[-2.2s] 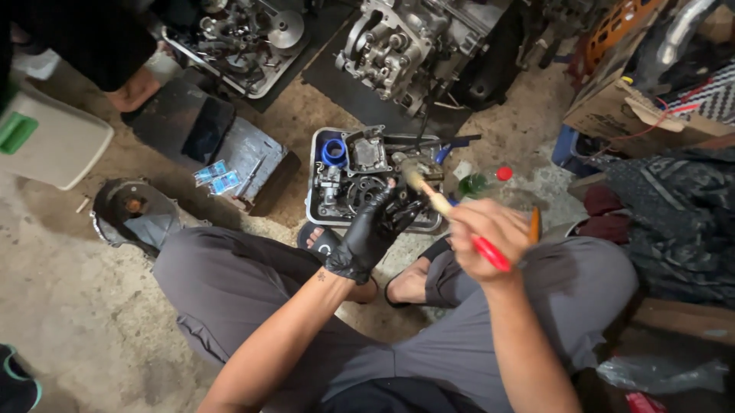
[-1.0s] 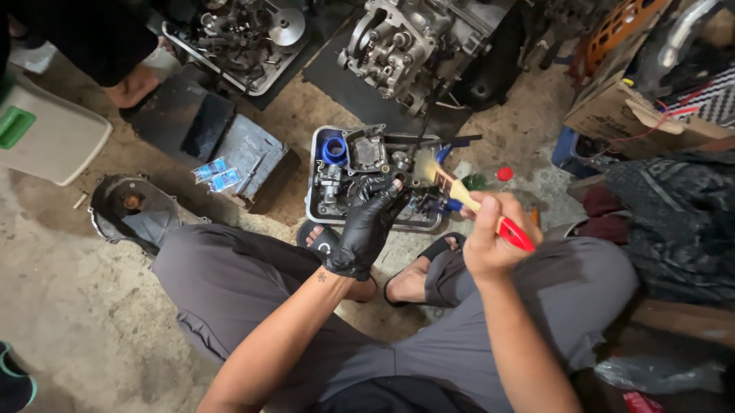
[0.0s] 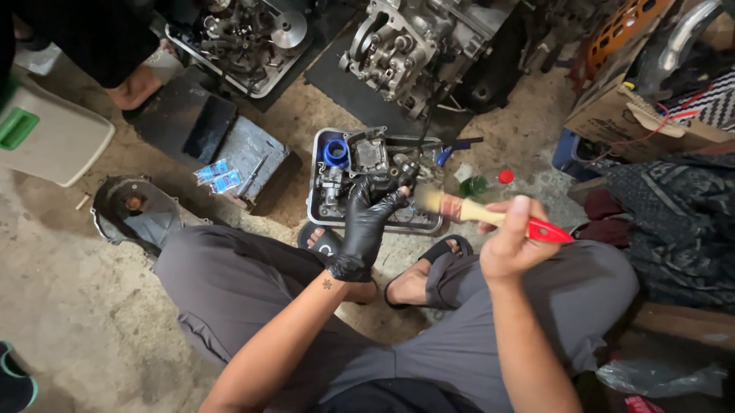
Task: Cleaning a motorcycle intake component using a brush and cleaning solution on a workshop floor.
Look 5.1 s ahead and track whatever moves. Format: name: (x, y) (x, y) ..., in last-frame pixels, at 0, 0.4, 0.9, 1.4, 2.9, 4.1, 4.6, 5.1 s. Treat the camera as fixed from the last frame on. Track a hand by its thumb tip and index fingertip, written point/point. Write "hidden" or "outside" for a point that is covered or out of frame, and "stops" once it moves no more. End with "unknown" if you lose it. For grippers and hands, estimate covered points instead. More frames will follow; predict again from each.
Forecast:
paintbrush with red-tipped wooden handle: (491, 216) (482, 202) (465, 209) (468, 209) (473, 203) (465, 206) (478, 200) (457, 210)
black motorcycle intake component: (396, 184) (392, 182) (384, 181) (381, 182) (383, 192) stops
left hand: (405, 191)/(397, 180) (396, 179)/(399, 178) (390, 178)/(386, 173) (405, 182)/(399, 177) (404, 191)/(399, 175) (401, 189)/(397, 166) (408, 199)/(393, 167) (402, 194)/(398, 176)
right hand: (518, 197)/(487, 208) (511, 187)/(482, 197) (482, 194)/(459, 204) (489, 192)/(462, 200) (508, 189)/(480, 196) (479, 186)/(461, 201) (498, 185)/(473, 195) (474, 195)/(456, 208)

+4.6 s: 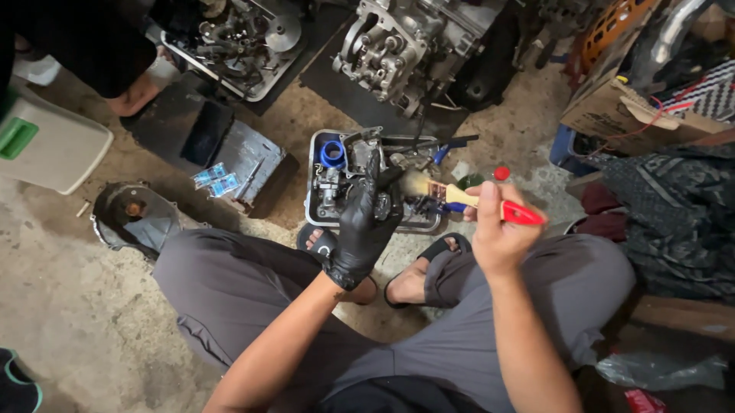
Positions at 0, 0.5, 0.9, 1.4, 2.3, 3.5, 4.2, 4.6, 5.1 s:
paintbrush with red-tipped wooden handle: (473, 200) (452, 210) (496, 214) (463, 206) (464, 209) (470, 207) (440, 208) (431, 225) (426, 205)
left hand: (404, 201)/(389, 170) (398, 196)/(394, 178) (402, 193)/(400, 171) (408, 194)/(401, 168) (395, 191)/(391, 176) (393, 191)/(397, 176) (363, 174)/(379, 180) stops
right hand: (492, 184)/(469, 194) (469, 195)/(451, 208) (510, 183)/(483, 205) (453, 185)/(446, 178) (468, 192)/(457, 196) (482, 183)/(462, 195) (445, 204)/(432, 209) (433, 207)/(425, 217) (426, 204)/(418, 209)

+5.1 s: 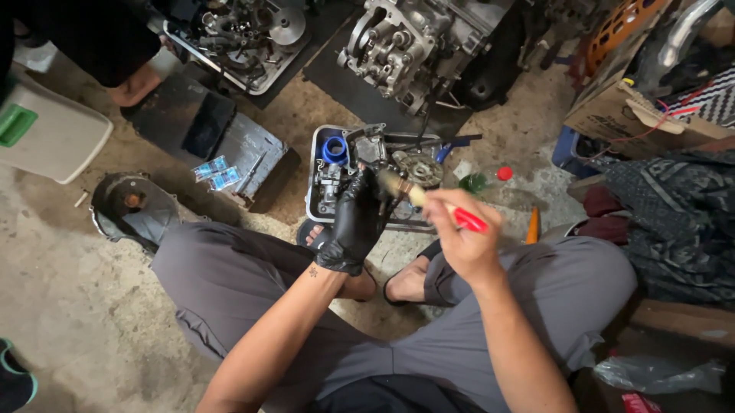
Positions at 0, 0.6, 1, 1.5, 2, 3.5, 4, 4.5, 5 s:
paintbrush with red-tipped wooden handle: (430, 202) (522, 178) (482, 187) (441, 204) (435, 206) (441, 224) (427, 229) (455, 205) (461, 203)
black motorcycle intake component: (377, 188) (335, 171) (370, 189) (367, 199) (362, 198) (375, 197) stops
left hand: (363, 171)/(376, 174) (310, 155)/(331, 154) (346, 161)/(373, 168) (352, 167)/(365, 180) (348, 169)/(360, 180) (363, 176)/(370, 186) (368, 176)/(379, 189) (364, 175)/(377, 189) (361, 177)/(383, 190)
right hand: (430, 201)/(422, 206) (543, 171)/(518, 151) (500, 181)/(501, 165) (451, 196)/(452, 194) (436, 202)/(439, 206) (436, 219)/(431, 223) (426, 219)/(421, 224) (458, 198)/(451, 202) (463, 198)/(458, 201)

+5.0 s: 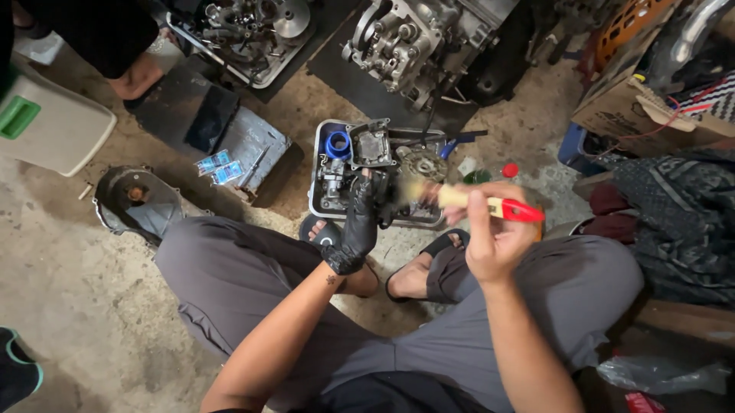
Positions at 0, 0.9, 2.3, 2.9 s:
paintbrush with red-tipped wooden handle: (469, 201) (475, 198) (449, 221) (480, 193)
left hand: (367, 173)/(388, 186) (413, 225)/(405, 185) (365, 168)/(396, 185) (370, 158)/(401, 167)
right hand: (471, 195)/(466, 199) (488, 185)/(485, 187) (459, 206)/(451, 212) (473, 183)/(470, 185)

